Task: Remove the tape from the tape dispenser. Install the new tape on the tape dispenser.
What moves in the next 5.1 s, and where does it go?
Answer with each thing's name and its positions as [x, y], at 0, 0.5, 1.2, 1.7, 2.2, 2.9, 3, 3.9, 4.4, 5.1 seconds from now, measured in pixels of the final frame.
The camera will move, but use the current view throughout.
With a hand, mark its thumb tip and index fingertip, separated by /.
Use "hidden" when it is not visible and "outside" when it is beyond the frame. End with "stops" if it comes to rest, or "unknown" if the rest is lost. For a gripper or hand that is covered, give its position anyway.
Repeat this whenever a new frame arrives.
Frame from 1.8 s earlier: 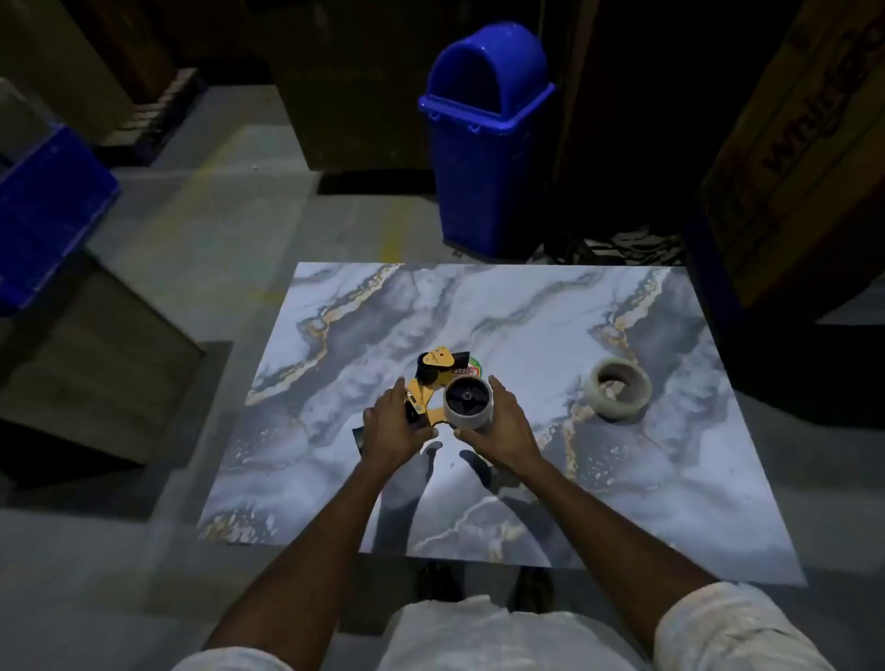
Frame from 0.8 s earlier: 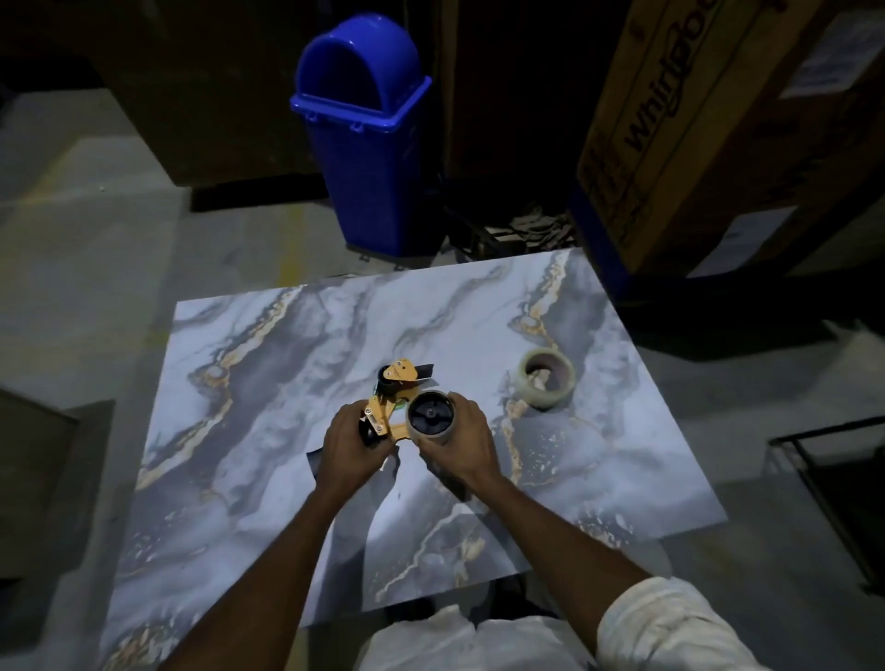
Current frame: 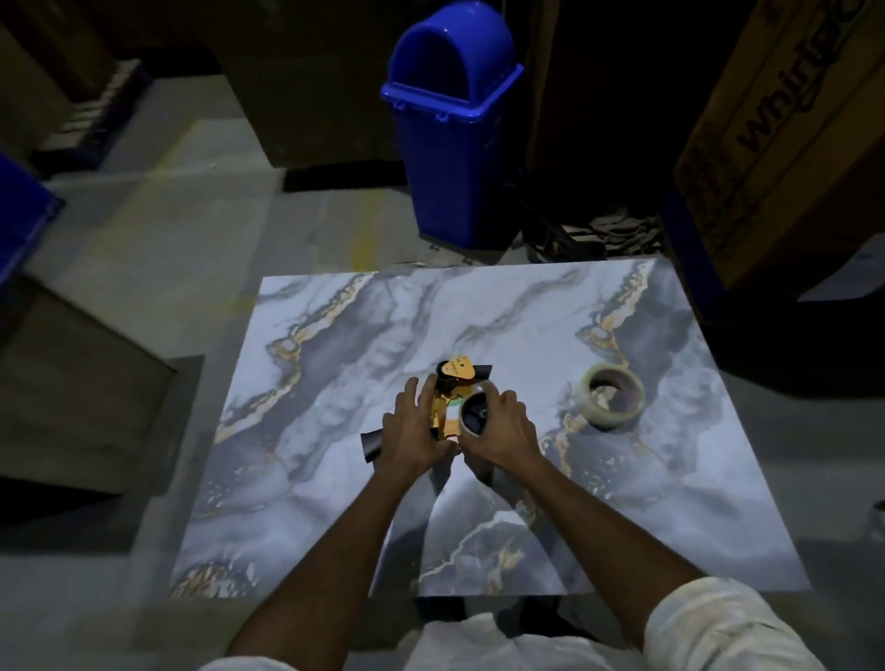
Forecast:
empty cardboard tape core: [476, 415] [473, 412] [474, 410] [475, 412] [474, 404] [528, 389] [541, 407] [669, 477] [678, 487] [678, 487]
left hand: [462, 446]/[432, 375] [456, 431]/[437, 363] [460, 436]/[437, 363] [460, 438]/[436, 362] [461, 435]/[434, 361] [468, 437]/[433, 364] [470, 432]/[433, 365] [453, 447]/[424, 403] [469, 472]/[455, 456] [500, 432]/[495, 411]
right hand: [455, 436]/[484, 387] [451, 430]/[476, 393] [465, 437]/[466, 395] [466, 433]/[463, 395] [473, 432]/[464, 393] [529, 362]/[514, 370] [537, 386]/[530, 390] [635, 483]/[692, 462] [628, 502]/[693, 461] [583, 424]/[625, 394]

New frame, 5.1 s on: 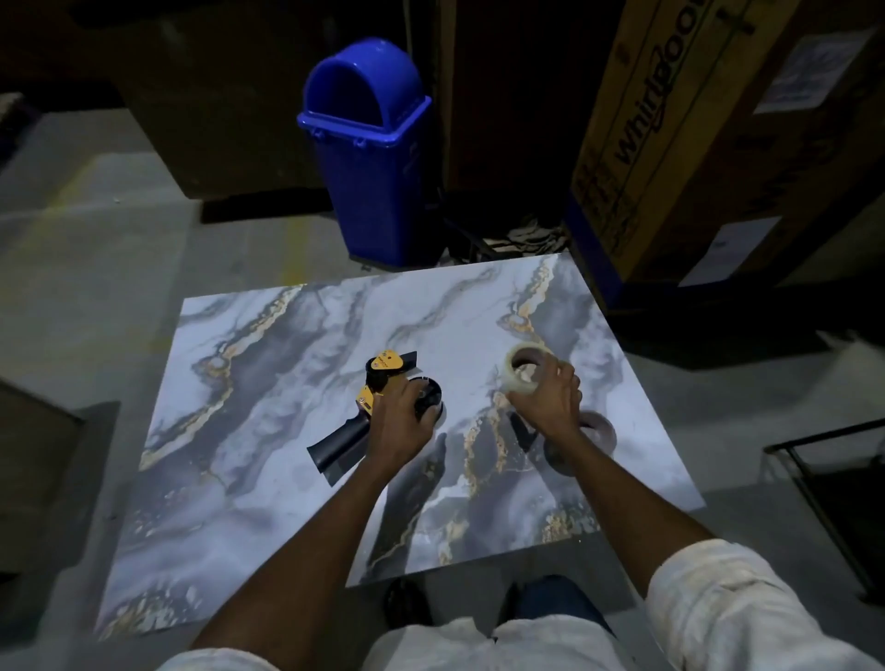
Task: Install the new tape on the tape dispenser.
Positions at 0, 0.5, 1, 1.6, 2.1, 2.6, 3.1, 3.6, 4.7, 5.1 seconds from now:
roll of clear tape: [528, 369] [525, 365] [460, 375] [449, 378] [450, 384] [448, 382] [457, 369] [448, 364] [445, 362] [435, 373]
left hand: [434, 410]/[428, 392] [433, 391]/[420, 371] [440, 360]/[437, 380] [458, 379]/[439, 375] [449, 362]/[445, 373] [446, 347]/[450, 363] [453, 349]/[459, 362] [443, 347]/[456, 359] [435, 348]/[449, 359] [422, 347]/[437, 364]
right hand: [508, 395]/[540, 364] [501, 381]/[544, 338] [443, 396]/[478, 337] [442, 358]/[476, 359] [447, 355]/[449, 361] [439, 376]/[451, 346] [460, 340]/[453, 342] [453, 348]/[451, 344] [452, 382]/[447, 336] [446, 399]/[438, 368]

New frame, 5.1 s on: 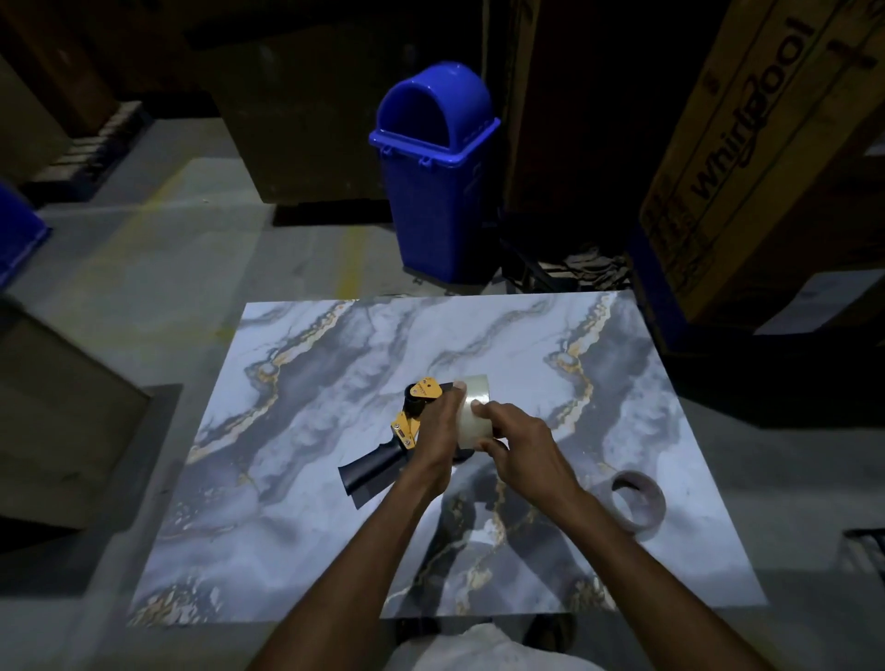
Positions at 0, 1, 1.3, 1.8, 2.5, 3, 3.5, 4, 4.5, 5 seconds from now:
roll of clear tape: [473, 411] [462, 412] [458, 412] [453, 421] [452, 419] [451, 420] [464, 432] [461, 435] [462, 439] [471, 436]
left hand: [463, 386]/[475, 405] [459, 422]/[474, 417] [449, 400]/[460, 408] [434, 413]/[452, 411] [438, 400]/[459, 406] [440, 408]/[452, 415] [436, 425]/[458, 418] [441, 420]/[451, 404] [438, 424]/[445, 413] [444, 428]/[452, 422]
right hand: [481, 442]/[476, 409] [470, 395]/[474, 406] [464, 416]/[468, 408] [452, 440]/[454, 431] [452, 418]/[451, 419] [456, 433]/[453, 422] [445, 452]/[477, 390] [444, 467]/[475, 396] [445, 462]/[474, 401] [454, 458]/[485, 402]

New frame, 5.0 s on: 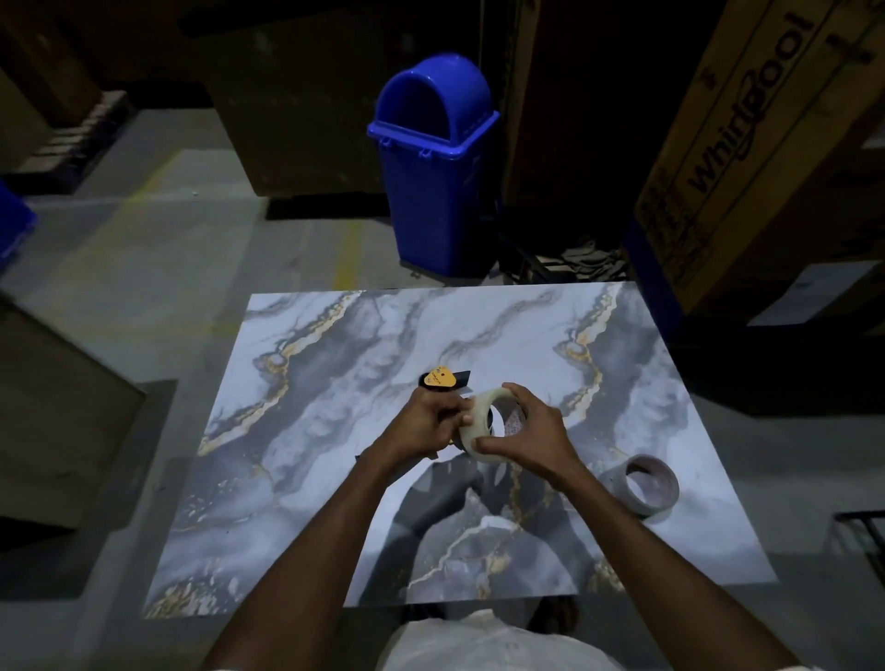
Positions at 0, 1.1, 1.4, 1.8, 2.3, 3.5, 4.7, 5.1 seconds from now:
yellow and black tape dispenser: [434, 383] [434, 383] [434, 383] [434, 383] [434, 383] [417, 412] [422, 410] [425, 412]
roll of clear tape: [492, 422] [492, 430] [506, 413] [511, 420] [494, 428] [466, 410] stops
left hand: [465, 414]/[472, 409] [467, 414]/[462, 410] [464, 405]/[471, 407] [477, 415]/[484, 404] [462, 410]/[471, 409] [440, 439]/[423, 399] [450, 433]/[429, 390] [447, 445]/[424, 397]
right hand: [477, 443]/[503, 388] [467, 442]/[498, 407] [483, 433]/[527, 383] [491, 432]/[518, 382] [490, 457]/[502, 387] [459, 447]/[465, 377] [470, 448]/[457, 383] [455, 453]/[473, 406]

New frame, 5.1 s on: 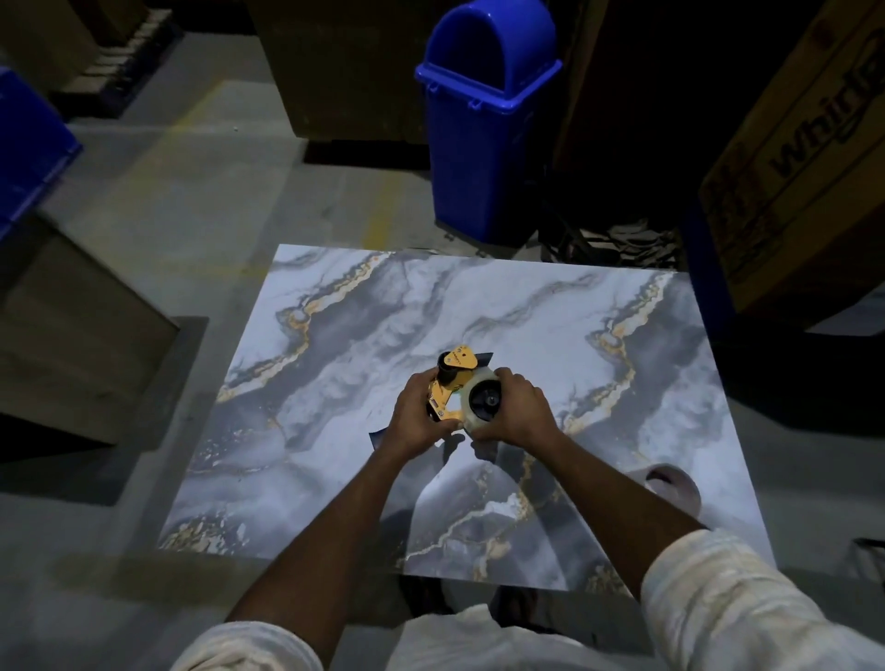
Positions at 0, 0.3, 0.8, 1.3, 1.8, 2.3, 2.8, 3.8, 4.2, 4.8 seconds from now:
yellow and black tape dispenser: [442, 396] [442, 398] [444, 419] [439, 421] [448, 412] [460, 406] [465, 402] [480, 411] [477, 416] [471, 430]
roll of clear tape: [484, 400] [485, 402] [491, 411] [481, 412] [485, 409] [488, 408] [489, 408] [508, 425] stops
left hand: [462, 427]/[443, 374] [464, 431]/[443, 375] [454, 413]/[439, 397] [444, 402]/[437, 411] [451, 389]/[447, 392] [470, 398]/[468, 399] [472, 394]/[475, 395] [468, 408]/[460, 410] [472, 407]/[470, 407] [469, 413]/[464, 418]
right hand: [468, 437]/[494, 389] [467, 435]/[494, 382] [488, 456]/[495, 379] [467, 448]/[479, 370] [463, 429]/[483, 382] [473, 445]/[494, 372] [475, 442]/[496, 372] [490, 457]/[513, 399] [478, 447]/[516, 391] [479, 431]/[501, 399]

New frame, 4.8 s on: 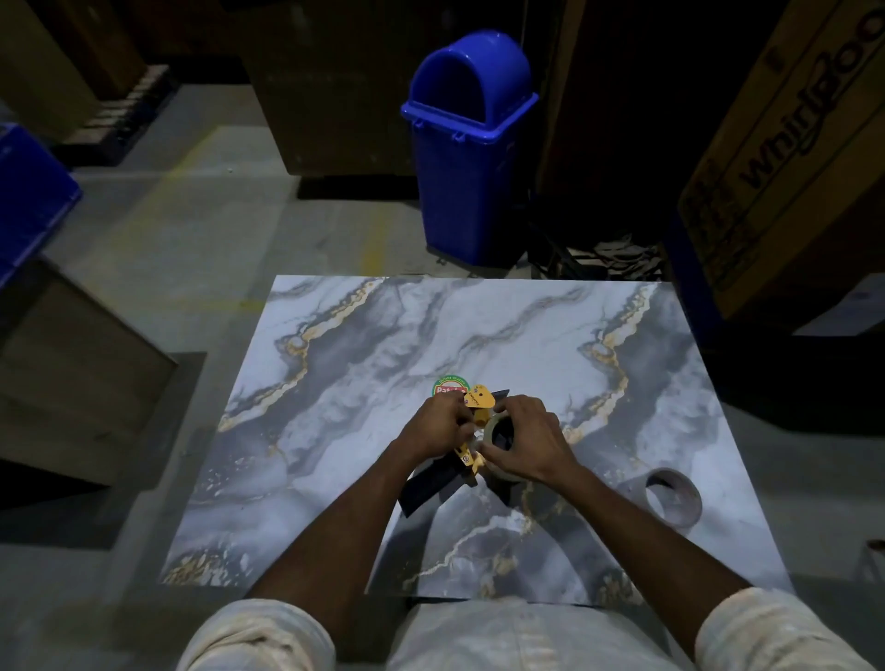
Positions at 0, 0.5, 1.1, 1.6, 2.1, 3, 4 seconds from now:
yellow and black tape dispenser: [469, 440] [469, 442] [477, 446] [492, 450] [516, 481] stops
roll of clear tape: [501, 439] [500, 437] [504, 438] [515, 423] [522, 425] [518, 408] [521, 408]
left hand: [468, 428]/[463, 434] [467, 429]/[464, 425] [484, 480]/[468, 413] [473, 451]/[456, 389] [507, 422]/[499, 429] [536, 418]/[540, 437] [498, 407]/[501, 419]
right hand: [477, 445]/[498, 412] [484, 476]/[503, 410] [498, 481]/[500, 412] [530, 466]/[504, 387] [551, 449]/[498, 381] [532, 421]/[525, 445] [545, 424]/[545, 455]

